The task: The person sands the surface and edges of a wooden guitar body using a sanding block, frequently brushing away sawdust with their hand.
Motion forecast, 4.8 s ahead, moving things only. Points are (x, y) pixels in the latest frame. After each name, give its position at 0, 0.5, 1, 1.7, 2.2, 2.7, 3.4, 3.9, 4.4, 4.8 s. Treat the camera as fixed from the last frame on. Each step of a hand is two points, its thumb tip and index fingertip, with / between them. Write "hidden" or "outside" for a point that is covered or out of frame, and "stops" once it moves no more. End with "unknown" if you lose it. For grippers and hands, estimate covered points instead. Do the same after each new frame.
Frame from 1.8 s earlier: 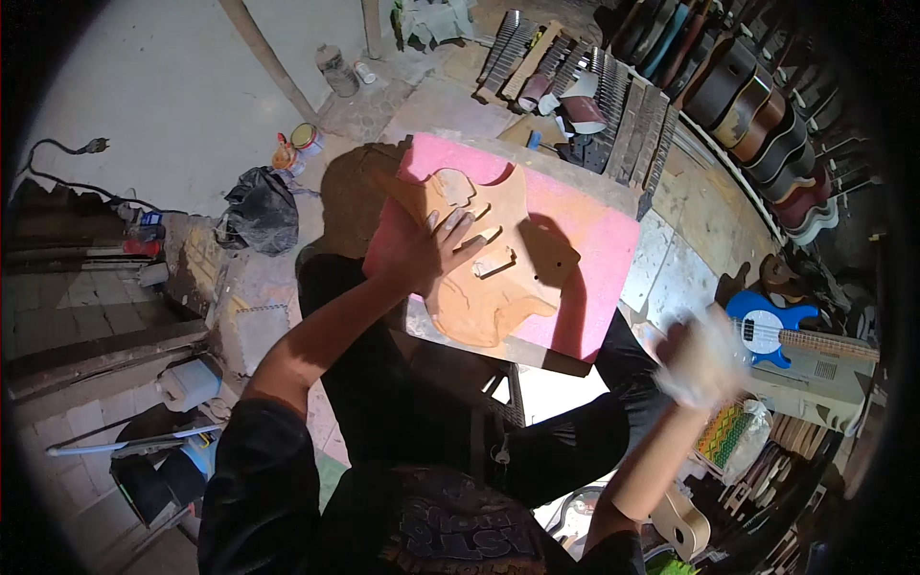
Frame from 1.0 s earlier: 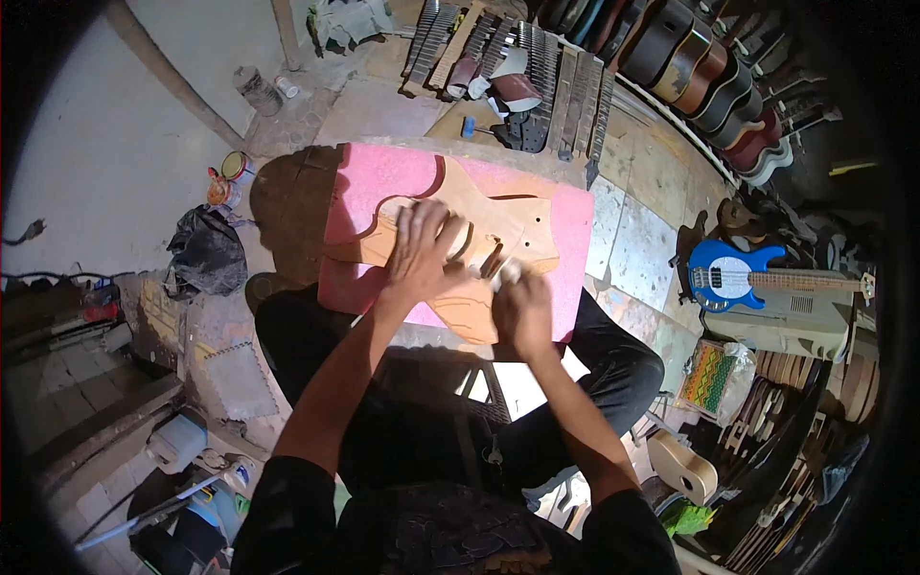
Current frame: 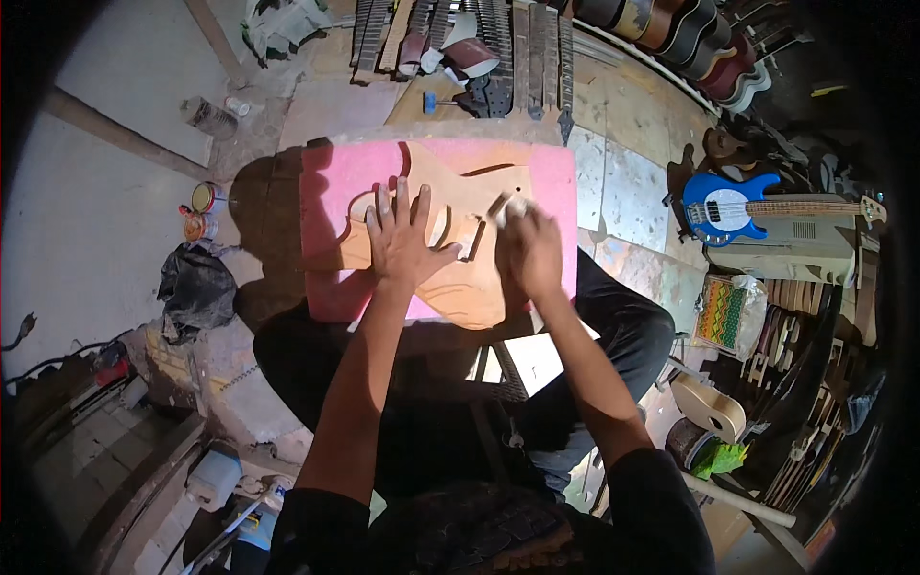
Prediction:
white sanding block: (513, 208) (514, 210) (489, 278) (498, 222) (484, 274) (474, 278) (503, 261) (499, 271) (502, 232) (500, 245)
left hand: (453, 250)/(423, 186) (452, 252)/(421, 186) (450, 255)/(416, 186) (438, 289)/(421, 188) stops
right hand: (513, 240)/(508, 215) (512, 238)/(508, 215) (493, 295)/(487, 276) (498, 247)/(496, 223) (494, 279)/(490, 257) (480, 298)/(471, 272) (504, 279)/(502, 256) (505, 275)/(500, 254) (506, 254)/(502, 233) (500, 268)/(495, 246)

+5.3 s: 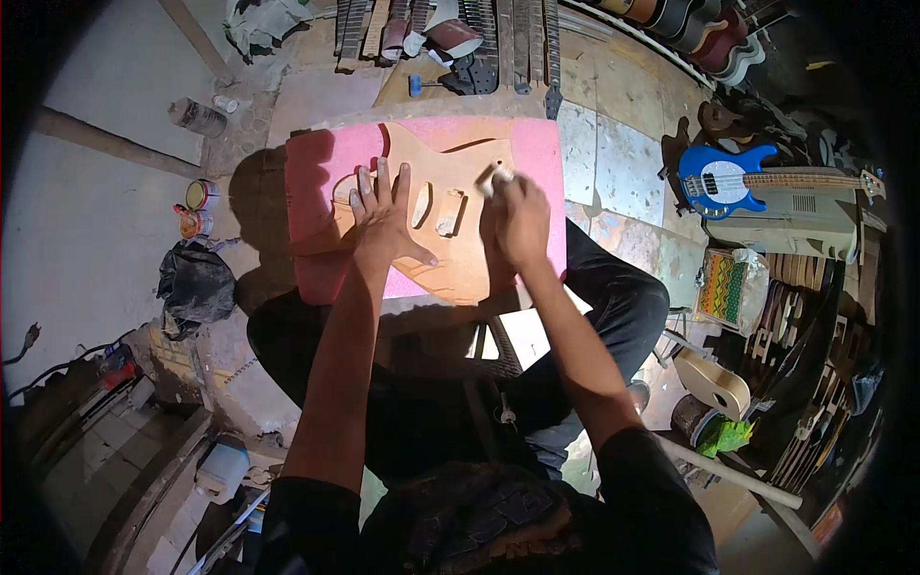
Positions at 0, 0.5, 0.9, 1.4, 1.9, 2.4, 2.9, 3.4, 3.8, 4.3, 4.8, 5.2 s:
white sanding block: (499, 180) (503, 173) (505, 167) (469, 213) (464, 254) (468, 223) (488, 167) (521, 118) (579, 195) (583, 190) (585, 188) (577, 194)
right hand: (501, 205)/(499, 182) (501, 198)/(502, 177) (504, 192)/(505, 171) (473, 236)/(470, 209) (471, 267)/(467, 245) (471, 246)/(464, 223) (495, 195)/(490, 169) (525, 132)/(525, 112) (574, 213)/(592, 182) (571, 207)/(593, 183) (578, 205)/(599, 182) (570, 210)/(588, 185)

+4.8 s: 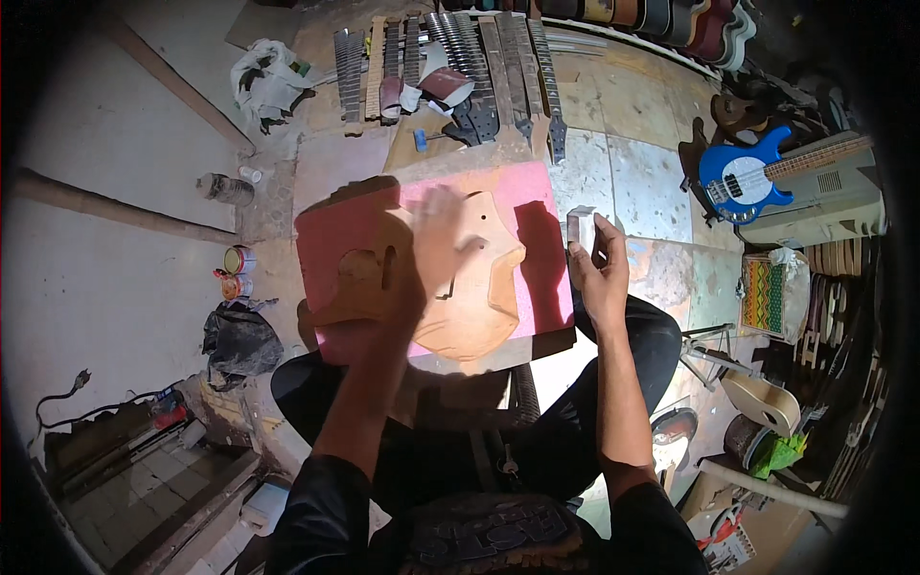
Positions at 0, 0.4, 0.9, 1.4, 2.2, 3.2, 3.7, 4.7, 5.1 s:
white sanding block: (581, 229) (576, 235) (564, 235) (558, 235) (557, 242) (436, 303) (445, 231) (437, 310) (417, 280)
left hand: (477, 239)/(455, 195) (442, 236)/(410, 205) (510, 346)/(490, 291) (516, 350)/(492, 290) (473, 327)/(434, 281) (400, 263)/(350, 250) (396, 266)/(349, 254) (400, 262)/(351, 251) (391, 258)/(352, 251)
right hand: (575, 248)/(595, 219) (569, 253)/(586, 224) (561, 252)/(575, 224) (553, 253)/(568, 226) (554, 257)/(567, 231) (445, 298)/(440, 278) (453, 272)/(442, 251) (454, 311)/(437, 289) (431, 292)/(412, 266)

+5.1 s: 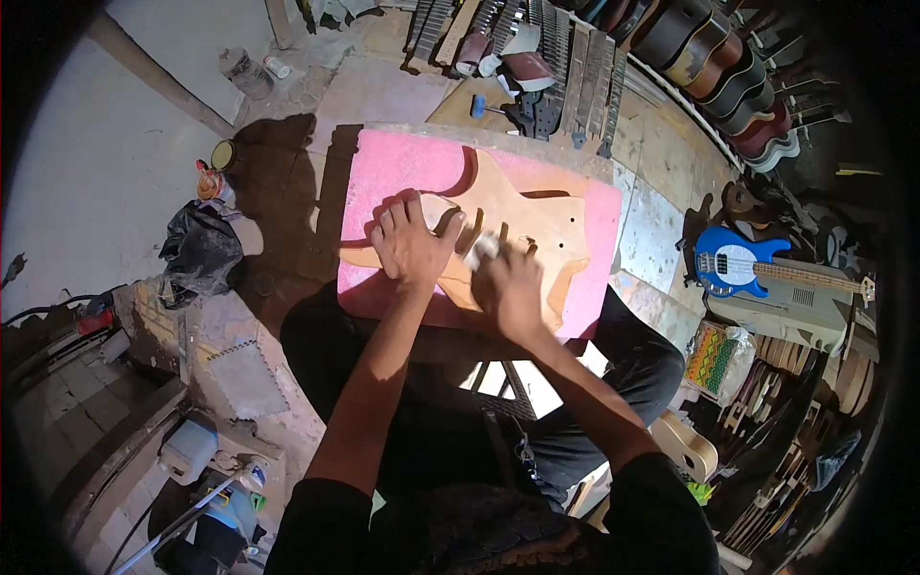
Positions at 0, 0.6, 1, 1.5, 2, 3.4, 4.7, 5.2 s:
white sanding block: (483, 252) (491, 213) (496, 208) (503, 201) (466, 270) (501, 199) (470, 257) (461, 275)
left hand: (456, 217)/(411, 193) (458, 217)/(413, 196) (455, 216)/(410, 193) (458, 217)/(413, 195) (457, 216)/(412, 194) (456, 218)/(409, 195) (452, 215)/(408, 193) (435, 211)/(403, 192)
right hand: (491, 268)/(486, 236) (491, 254)/(485, 220) (492, 250)/(488, 216) (499, 247)/(494, 211) (477, 286)/(468, 253) (499, 241)/(496, 209) (481, 275)/(473, 242) (469, 292)/(459, 266)

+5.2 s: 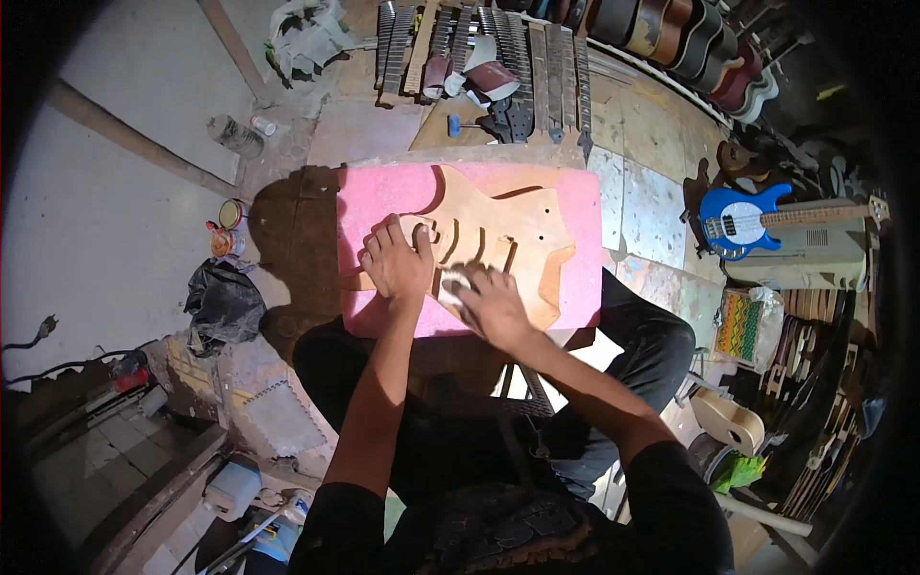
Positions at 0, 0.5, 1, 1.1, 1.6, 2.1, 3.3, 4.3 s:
white sanding block: (453, 285) (564, 258) (622, 261) (625, 259) (626, 260) (609, 256) (535, 254) (491, 318)
left hand: (420, 230)/(390, 218) (492, 277)/(462, 228) (558, 305)/(561, 253) (559, 302)/(564, 251) (539, 222)/(521, 177) (458, 267)/(432, 227) (476, 265)/(434, 201) (483, 272)/(439, 199)
right hand: (464, 299)/(449, 276) (565, 274)/(580, 245) (613, 270)/(628, 253) (618, 270)/(632, 253) (619, 271)/(628, 255) (604, 263)/(616, 246) (532, 278)/(531, 256) (502, 322)/(499, 302)

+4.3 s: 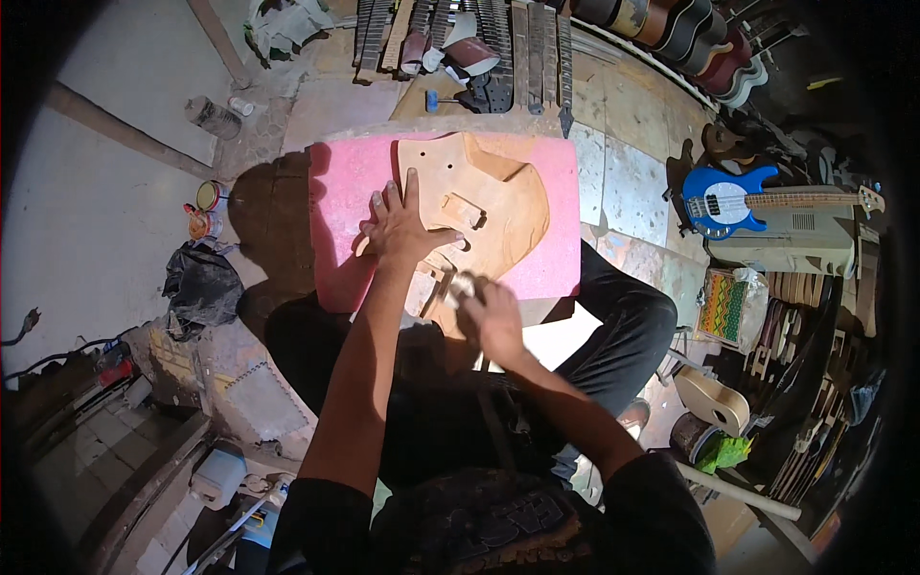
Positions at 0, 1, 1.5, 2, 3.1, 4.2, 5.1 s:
white sanding block: (463, 289) (532, 207) (524, 204) (508, 250) (525, 168) (521, 178) (537, 172)
left hand: (454, 243)/(409, 171) (452, 243)/(406, 170) (452, 243)/(404, 171) (454, 243)/(409, 170) (450, 217)/(406, 172) (444, 214)/(402, 174) (443, 214)/(409, 172)
right hand: (474, 293)/(470, 272) (511, 246)/(514, 230) (514, 235)/(517, 228) (499, 269)/(503, 249) (517, 196)/(523, 174) (514, 205)/(520, 176) (525, 197)/(538, 175)

